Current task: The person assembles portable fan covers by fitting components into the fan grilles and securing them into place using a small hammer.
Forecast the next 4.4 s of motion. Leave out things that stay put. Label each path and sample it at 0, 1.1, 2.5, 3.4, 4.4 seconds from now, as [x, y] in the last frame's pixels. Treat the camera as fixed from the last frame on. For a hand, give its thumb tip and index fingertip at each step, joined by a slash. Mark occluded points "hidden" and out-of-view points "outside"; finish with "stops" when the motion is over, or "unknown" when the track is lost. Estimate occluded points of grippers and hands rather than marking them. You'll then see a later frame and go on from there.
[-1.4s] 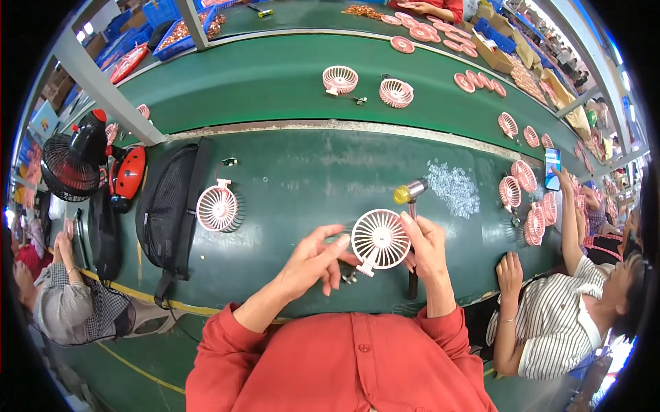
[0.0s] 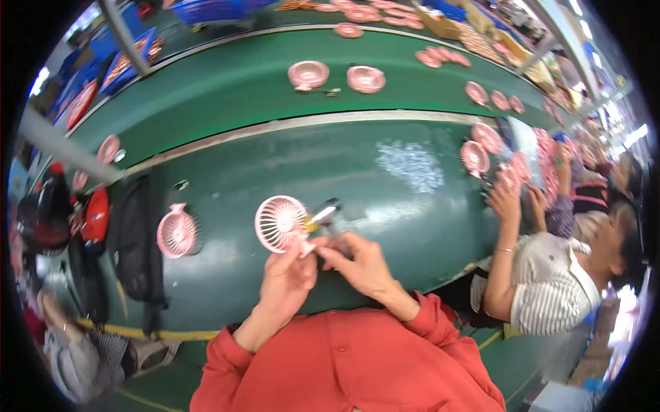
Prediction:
pink round fan grille: [283, 224] [287, 227] [299, 234] [306, 260] [307, 250]
small hammer with yellow and black head: [328, 226] [321, 255] [336, 245] [333, 281] [334, 283]
left hand: [292, 237]/[308, 236] [301, 249]/[313, 241] [313, 253]/[321, 247] [317, 285]/[322, 270] [316, 280]/[327, 261]
right hand: [323, 251]/[327, 250] [320, 270]/[323, 275] [342, 271]/[340, 266] [340, 302]/[343, 300] [339, 301]/[336, 298]

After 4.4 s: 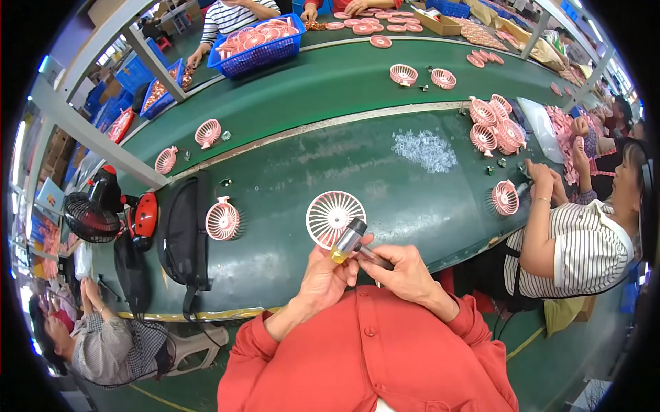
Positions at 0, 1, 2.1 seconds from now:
small hammer with yellow and black head: [360, 248] [358, 231] [355, 233]
left hand: [343, 244]/[354, 231] [340, 237]/[349, 232] [335, 232]/[346, 230]
right hand: [365, 265]/[363, 263] [364, 251]/[370, 254] [359, 250]/[355, 248]

